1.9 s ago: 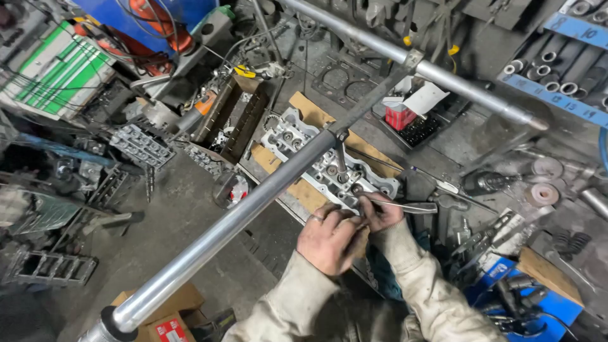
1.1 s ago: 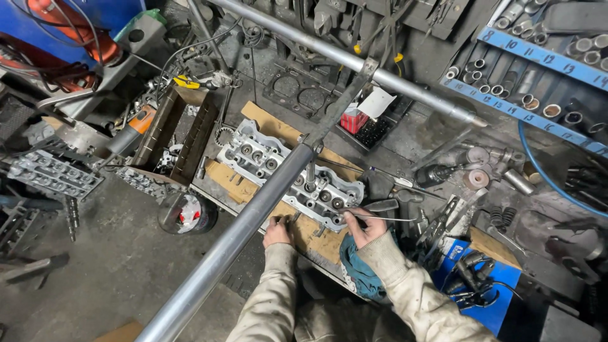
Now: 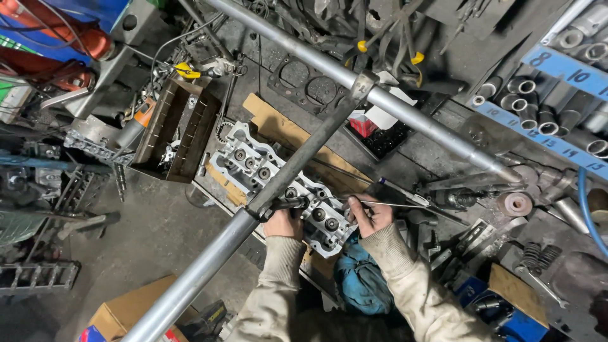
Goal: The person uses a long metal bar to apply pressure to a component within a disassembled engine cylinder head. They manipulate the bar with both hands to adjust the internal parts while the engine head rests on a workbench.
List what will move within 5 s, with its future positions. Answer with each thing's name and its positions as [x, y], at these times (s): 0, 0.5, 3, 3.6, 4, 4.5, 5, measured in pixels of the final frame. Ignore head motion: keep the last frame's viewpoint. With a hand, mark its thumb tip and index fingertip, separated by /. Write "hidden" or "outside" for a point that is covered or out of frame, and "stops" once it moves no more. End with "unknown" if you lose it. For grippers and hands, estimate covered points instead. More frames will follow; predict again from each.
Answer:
long metal lever bar: [255, 212] [247, 202] [211, 225] [252, 117] [253, 124] [257, 129] [259, 126]
long metal tweezers: [391, 204] [391, 203] [356, 185] [306, 190] [322, 182] [342, 171] hidden
left hand: [298, 208]/[292, 205] [298, 202]/[293, 194] outside/[236, 313] [276, 228]/[256, 160] [253, 219]/[250, 167] [249, 222]/[248, 170] [252, 217]/[246, 168]
right hand: [351, 200]/[346, 200] [353, 200]/[346, 199] [320, 193]/[319, 191] [310, 193]/[306, 189] stops

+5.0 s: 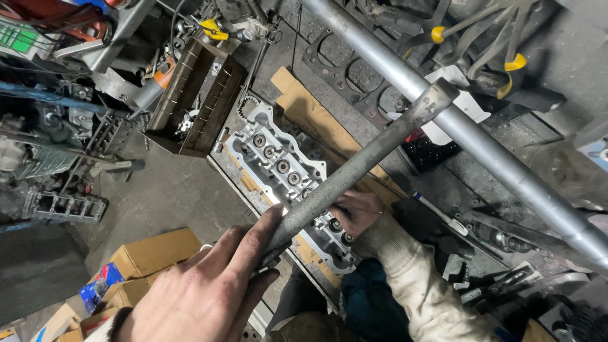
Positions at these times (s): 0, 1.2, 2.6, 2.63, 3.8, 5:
long metal lever bar: [290, 225] [282, 230] [284, 233] [284, 233] [287, 232] [292, 249]
left hand: [265, 278]/[265, 209] [262, 284]/[264, 210] [263, 287]/[266, 217] [263, 287]/[264, 219] [261, 283]/[267, 216] [274, 286]/[271, 233]

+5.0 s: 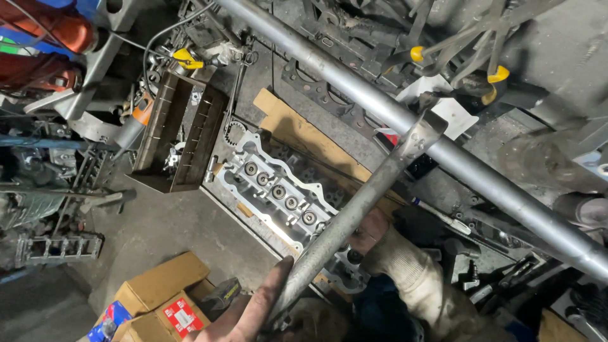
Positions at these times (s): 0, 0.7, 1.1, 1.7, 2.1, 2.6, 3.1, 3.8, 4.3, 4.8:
long metal lever bar: [299, 278] [298, 278] [303, 280] [294, 304] [336, 259] [318, 209] [302, 162] [300, 187] [273, 232] [252, 258]
long metal tweezers: hidden hidden hidden [428, 229] [511, 196] [494, 178] hidden hidden [351, 223] [340, 228]
left hand: [286, 320]/[276, 265] [264, 288]/[280, 262] [265, 296]/[283, 267] outside/[288, 260] [335, 318]/[312, 240] [281, 273]/[273, 201] [267, 179]/[247, 173] [290, 219]/[274, 178] [264, 288]/[248, 218] [226, 312]/[231, 235]
right hand: [336, 230]/[334, 219] [336, 231]/[331, 218] [334, 229]/[331, 219] [375, 232]/[365, 226] [486, 201]/[481, 164] [466, 105]/[450, 65] [383, 201]/[375, 174] [333, 187]/[320, 172] [324, 206]/[317, 193] [311, 216]/[311, 200]

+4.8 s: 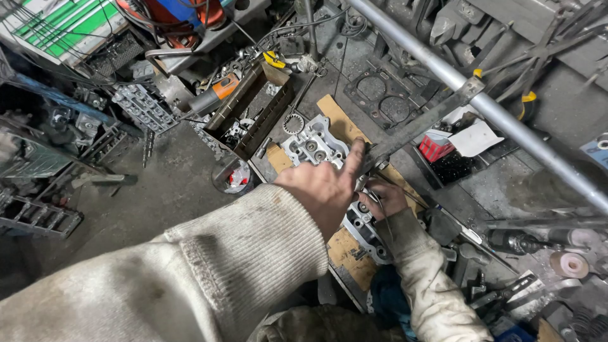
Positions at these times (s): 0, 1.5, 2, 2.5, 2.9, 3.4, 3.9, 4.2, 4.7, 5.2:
long metal lever bar: [372, 157] [356, 188] [349, 203] [350, 199] [356, 193] [354, 190] [340, 202] [345, 199] [342, 199] [348, 195]
long metal tweezers: [380, 209] [408, 200] [390, 203] [387, 200] [385, 197] [383, 193] stops
left hand: [340, 194]/[360, 143] [321, 235]/[341, 182] [308, 230]/[328, 199] [309, 225]/[330, 204] [308, 224]/[339, 193] [311, 226]/[341, 194] [290, 244]/[322, 210] [295, 238]/[330, 205] [293, 238]/[323, 207] [302, 230]/[334, 202]
right hand: [359, 195]/[361, 184] [384, 205]/[379, 201] [372, 205]/[368, 200] [369, 204]/[366, 199] [369, 201]/[368, 197] [370, 200]/[366, 198] [373, 198]/[368, 197] [371, 201]/[366, 197] stops

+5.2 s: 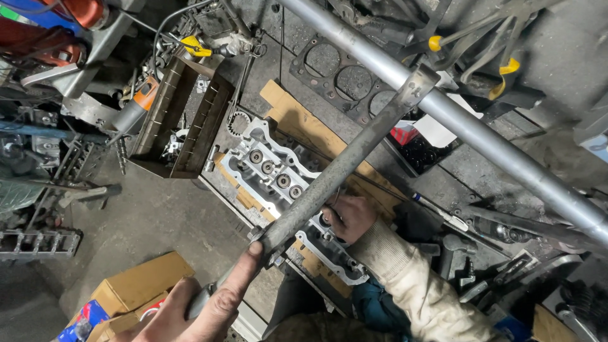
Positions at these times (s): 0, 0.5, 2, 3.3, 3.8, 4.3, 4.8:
long metal lever bar: [275, 237] [278, 235] [297, 243] hidden hidden [294, 232] [289, 208]
long metal tweezers: [336, 196] [337, 198] hidden hidden hidden [344, 220] [444, 139]
left hand: [221, 301]/[252, 259] [218, 301]/[252, 261] [240, 312]/[270, 267] unknown
right hand: [323, 210]/[319, 200] [322, 211]/[320, 202] [332, 214]/[330, 207] [337, 224]/[335, 214] [334, 228]/[326, 216] [346, 228]/[343, 221] [444, 65]/[401, 52]

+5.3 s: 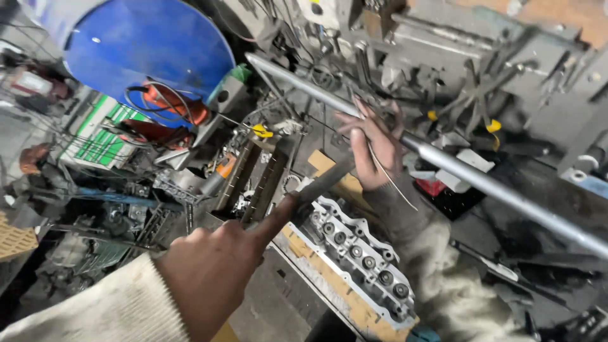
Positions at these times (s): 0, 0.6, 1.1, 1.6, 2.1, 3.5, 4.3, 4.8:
long metal lever bar: [304, 196] [311, 205] [296, 209] [297, 207] [295, 214] [314, 216] [311, 211] [309, 213]
long metal tweezers: [388, 174] [374, 216] [368, 238] [365, 146] [355, 242] [388, 214] [353, 222] [353, 214]
left hand: [240, 257]/[285, 197] [273, 250]/[296, 212] [243, 251]/[278, 219] [252, 255]/[281, 214] [247, 274]/[278, 227] [266, 275]/[294, 228] [266, 265]/[291, 225] [288, 278]/[290, 225]
right hand: [358, 121]/[346, 125] [357, 219]/[348, 216] [342, 233]/[334, 219] [336, 110]/[328, 107] [331, 231]/[328, 219] [353, 216]/[346, 210] [340, 221]/[338, 215] [336, 222]/[335, 214]

